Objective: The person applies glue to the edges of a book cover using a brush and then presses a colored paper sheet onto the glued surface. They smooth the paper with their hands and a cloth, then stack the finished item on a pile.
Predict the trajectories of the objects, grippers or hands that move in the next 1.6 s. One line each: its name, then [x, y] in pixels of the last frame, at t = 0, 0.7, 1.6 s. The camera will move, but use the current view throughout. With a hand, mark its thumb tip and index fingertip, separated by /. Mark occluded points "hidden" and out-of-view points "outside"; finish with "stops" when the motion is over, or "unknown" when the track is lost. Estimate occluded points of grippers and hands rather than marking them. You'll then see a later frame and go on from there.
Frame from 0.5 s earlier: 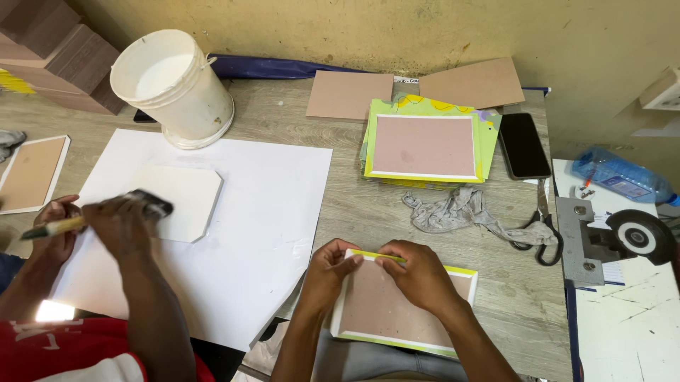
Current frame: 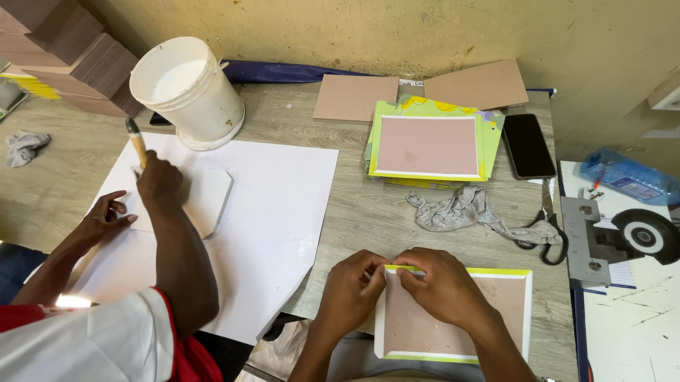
left hand: [380, 271]/[389, 269] [399, 279]/[407, 277] [385, 276]/[391, 291]
right hand: [399, 271]/[392, 272] [412, 279]/[405, 277] [388, 285]/[394, 288]

